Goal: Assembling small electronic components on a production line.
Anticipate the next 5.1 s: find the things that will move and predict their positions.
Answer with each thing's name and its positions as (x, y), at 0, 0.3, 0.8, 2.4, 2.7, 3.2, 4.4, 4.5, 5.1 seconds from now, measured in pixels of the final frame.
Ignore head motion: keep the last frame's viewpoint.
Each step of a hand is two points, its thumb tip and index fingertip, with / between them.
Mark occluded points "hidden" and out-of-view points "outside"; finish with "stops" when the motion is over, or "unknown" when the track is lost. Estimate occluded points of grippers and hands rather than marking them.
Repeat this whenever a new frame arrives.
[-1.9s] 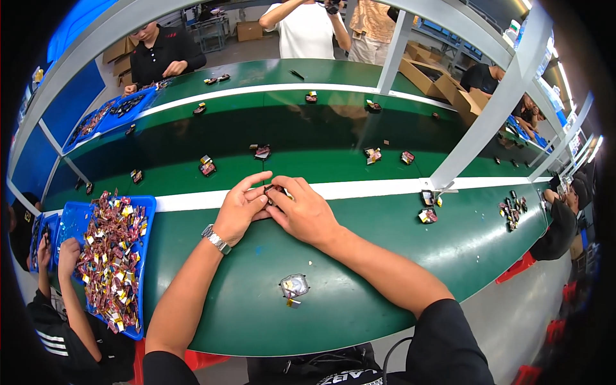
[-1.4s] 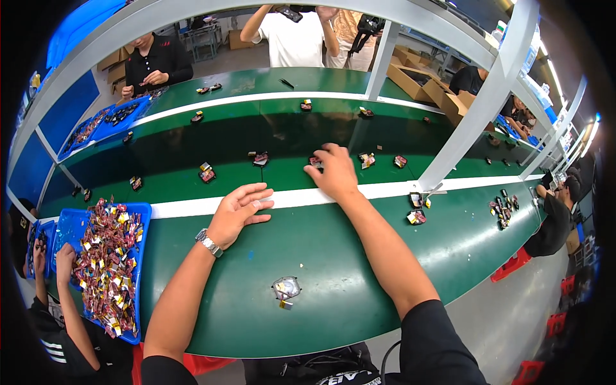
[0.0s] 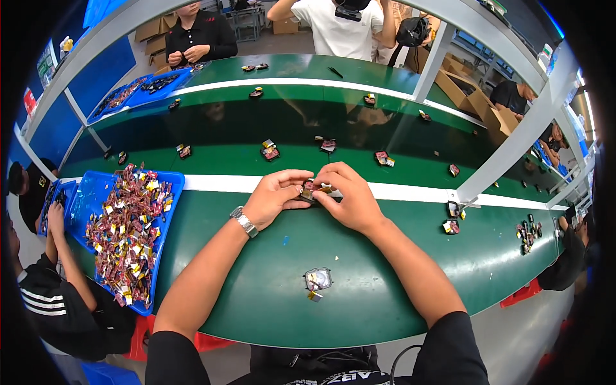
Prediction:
black watch case with red circuit board: (312, 191) (313, 192) (314, 189) (333, 185) (335, 185) (338, 181) (329, 180) (327, 180) (325, 186)
right hand: (318, 195)/(317, 182) (321, 200)/(318, 194) (318, 200)/(321, 196) (311, 196)/(308, 190) (308, 198)/(304, 190) (308, 197)/(305, 189) (314, 191)/(315, 184) stops

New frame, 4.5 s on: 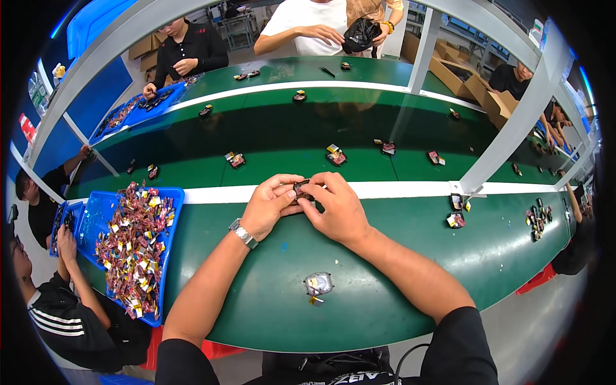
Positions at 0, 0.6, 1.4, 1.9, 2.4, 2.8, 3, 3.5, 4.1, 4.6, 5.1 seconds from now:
black watch case with red circuit board: (302, 190) (301, 196) (384, 159) (460, 162) stops
black watch case with red circuit board: (387, 148) (387, 148) (408, 144) (415, 142) (319, 240) stops
black watch case with red circuit board: (336, 156) (336, 156) (336, 156) (336, 156) (336, 156) (379, 156) (361, 159) (301, 202) (302, 198) stops
left hand: (296, 190)/(301, 180) (298, 193)/(305, 183) (294, 189)/(300, 177) (299, 190)/(307, 182) (297, 188)/(305, 181) (298, 190)/(306, 184) (291, 187)/(300, 180) (297, 189)/(311, 182) (301, 195)/(308, 183) (299, 202)/(308, 188) (297, 197)/(307, 187)
right hand: (307, 199)/(306, 191) (309, 197)/(307, 190) (385, 149)/(393, 146) (410, 143)/(421, 136) (347, 201)/(353, 174) (376, 162)/(387, 140) (359, 169)/(363, 140) (317, 211)/(307, 190) (315, 210)/(314, 205) (309, 209)/(308, 205) (307, 206)/(306, 201)

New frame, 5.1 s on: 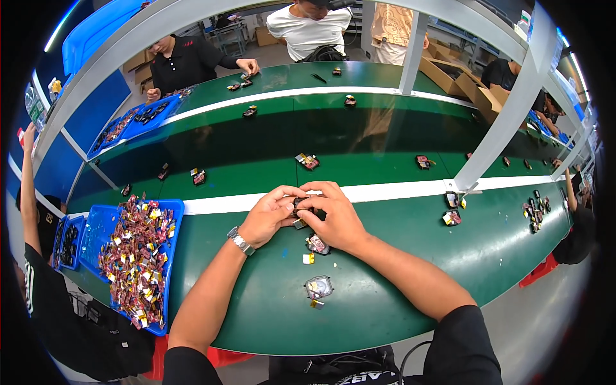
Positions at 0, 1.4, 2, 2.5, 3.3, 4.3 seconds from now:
black watch case with red circuit board: (302, 206) (307, 204) (314, 200) (309, 203) (292, 206) (343, 160)
black watch case with red circuit board: (309, 162) (309, 162) (309, 162) (309, 162) (309, 162) (362, 157)
left hand: (294, 204)/(303, 194) (294, 203)/(298, 194) (289, 201)/(294, 190) (295, 203)/(301, 192) (294, 194)/(295, 189) (292, 192)/(299, 191)
right hand: (304, 213)/(303, 208) (304, 214)/(297, 202) (306, 209)/(304, 200) (306, 207)/(308, 202) (294, 215)/(296, 193) (360, 167)/(367, 145)

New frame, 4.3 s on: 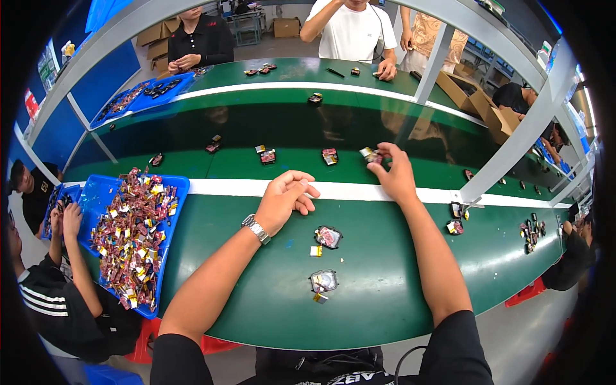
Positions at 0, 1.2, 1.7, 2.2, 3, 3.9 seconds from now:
black watch case with red circuit board: (375, 158) (315, 192) (314, 186) (318, 196) (316, 191) (319, 186)
left hand: (304, 183)/(311, 183) (308, 190)/(313, 180) (308, 191)/(313, 176) (306, 199)/(312, 183) (308, 195)/(314, 180) (301, 190)/(309, 182)
right hand: (371, 167)/(381, 147) (319, 200)/(321, 191) (318, 194)/(318, 190) (315, 199)/(316, 195) (317, 200)/(317, 197) (312, 200)/(309, 192)

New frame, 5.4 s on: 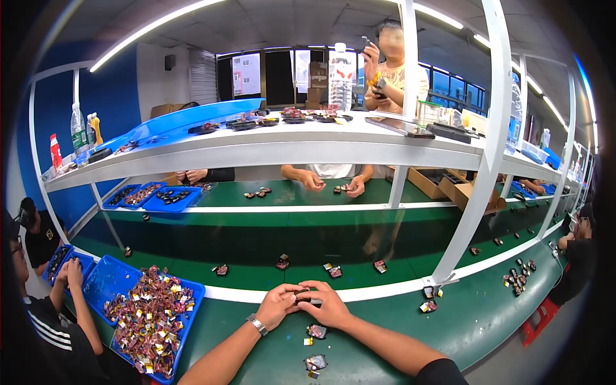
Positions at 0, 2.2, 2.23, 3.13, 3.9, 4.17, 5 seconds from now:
right hand: (302, 304)/(298, 297) (304, 303)/(301, 298) (303, 303)/(300, 298) (302, 304)/(299, 297) (303, 303)/(298, 296) (306, 299)/(306, 295) (325, 285)/(324, 280)

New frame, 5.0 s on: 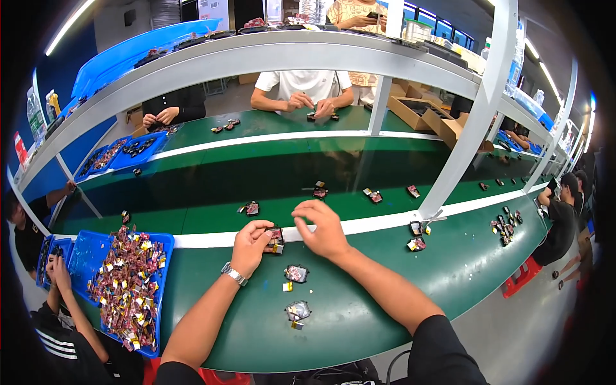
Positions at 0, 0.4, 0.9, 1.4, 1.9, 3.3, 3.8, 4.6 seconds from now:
black watch case with red circuit board: (274, 238) (219, 213) (201, 214) (211, 215) stops
black watch case with red circuit board: (374, 196) (374, 196) (374, 196) (336, 205) (278, 246) (281, 251) stops
left hand: (270, 233)/(271, 226) (213, 209)/(213, 203) (197, 209)/(198, 206) (249, 222)/(257, 223) (277, 251)/(281, 233) (278, 254)/(283, 243) stops
right hand: (299, 221)/(297, 215) (447, 52)/(457, 42) (397, 160)/(405, 154) (339, 216)/(341, 186) (293, 256)/(289, 242) (287, 259)/(286, 255) (284, 260)/(283, 254) (282, 264)/(277, 256)

